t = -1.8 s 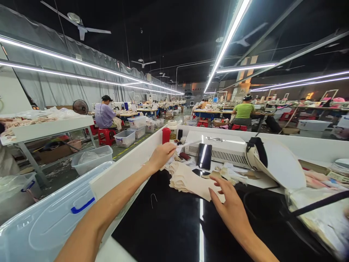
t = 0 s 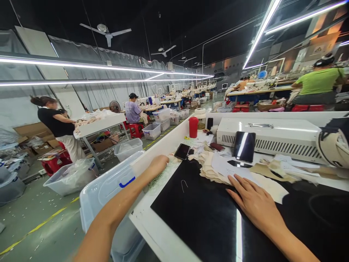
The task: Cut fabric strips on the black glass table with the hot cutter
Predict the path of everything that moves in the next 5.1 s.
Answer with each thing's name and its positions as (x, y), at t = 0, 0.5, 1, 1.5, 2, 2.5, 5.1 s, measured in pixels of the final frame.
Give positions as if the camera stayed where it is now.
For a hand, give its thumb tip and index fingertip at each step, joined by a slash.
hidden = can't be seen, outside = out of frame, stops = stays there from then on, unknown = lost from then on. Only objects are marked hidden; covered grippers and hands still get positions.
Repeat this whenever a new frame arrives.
white paper pattern with writing: (233, 170) (233, 170) (233, 170) (243, 171) (240, 175) (247, 177) (233, 165)
pale rubber band: hidden (169, 159) (196, 165) hidden hidden hidden hidden
right hand: (231, 189)/(229, 176) (230, 188)/(228, 176) (225, 185)/(222, 174) (223, 185)/(220, 173) (227, 179)/(228, 175) (239, 177)/(240, 172) (240, 176)/(233, 174)

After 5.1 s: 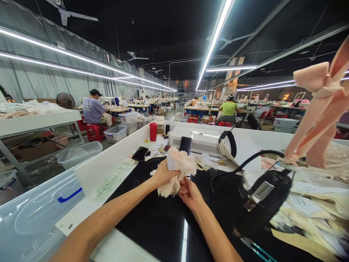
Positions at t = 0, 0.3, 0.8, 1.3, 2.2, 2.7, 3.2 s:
stack of cream fabric pieces: (176, 172) (165, 171) (164, 176) (162, 176) (155, 175) (160, 175) (157, 192)
white paper pattern with writing: (173, 162) (156, 155) (156, 158) (154, 155) (143, 164) (144, 174) (163, 178)
left hand: (178, 172)/(178, 164) (170, 160)/(169, 160) (171, 163)/(169, 163) (169, 159)/(166, 161) (161, 168)/(158, 162) (172, 181)/(163, 164) (168, 171)/(163, 154)
right hand: (180, 171)/(177, 171) (176, 172)/(174, 175) (178, 169)/(178, 176) (170, 171)/(170, 175) (150, 185)/(157, 178) unknown

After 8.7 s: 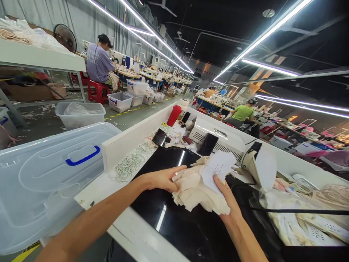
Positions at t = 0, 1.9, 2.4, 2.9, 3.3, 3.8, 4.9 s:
stack of cream fabric pieces: (199, 188) (217, 125) (216, 128) stops
right hand: (212, 175)/(209, 168) (225, 124)/(225, 126) unknown

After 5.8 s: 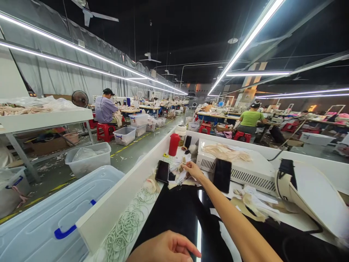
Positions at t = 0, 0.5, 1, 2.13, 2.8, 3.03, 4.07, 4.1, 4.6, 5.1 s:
small bundle of tan and white pattern pieces: (181, 175) (184, 173) (189, 169) (169, 221) (164, 222) (164, 220) (164, 220) (164, 220) (163, 220) (161, 220)
left hand: outside/(198, 260) outside/(201, 261) (195, 236)/(195, 236) (185, 227)/(177, 189) (170, 216)/(169, 190) (168, 215)/(170, 189) (169, 212)/(173, 188) (169, 211)/(173, 188) (167, 208)/(172, 186) (165, 216)/(168, 189)

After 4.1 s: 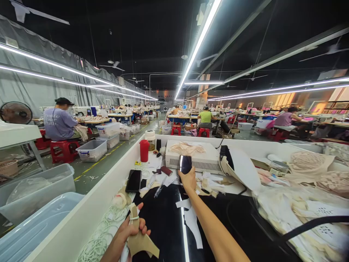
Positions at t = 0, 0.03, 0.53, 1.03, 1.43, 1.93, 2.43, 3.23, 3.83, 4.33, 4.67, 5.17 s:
curved white paper offcut: (190, 218) (190, 218) (190, 218) (192, 218) (197, 227) (190, 197) (197, 202) stops
small bundle of tan and white pattern pieces: (136, 234) (136, 234) (135, 234) (133, 234) (134, 237) (137, 240) (157, 261) outside outside outside outside outside
coiled white rubber band: (134, 218) (134, 217) (133, 216) (133, 216) (134, 217) (137, 220) (160, 255) (168, 243) (176, 227) (174, 227) (131, 211) hidden
left hand: (141, 223)/(146, 196) (141, 222)/(146, 196) (140, 220)/(145, 194) (138, 229)/(141, 199) (139, 229)/(142, 199) (141, 234)/(146, 200) outside/(169, 227) outside/(165, 223) outside/(154, 214) outside/(151, 220) (158, 259)/(155, 237) (157, 252)/(158, 237)
right hand: (182, 171)/(187, 169) (182, 171)/(187, 169) (177, 175)/(181, 169) (185, 211)/(184, 202) (200, 228)/(194, 214) (188, 199)/(185, 191) outside (175, 248)/(169, 250) (177, 228)/(175, 227) (174, 229)/(174, 226) (128, 206)/(133, 207) (163, 248)/(157, 251)

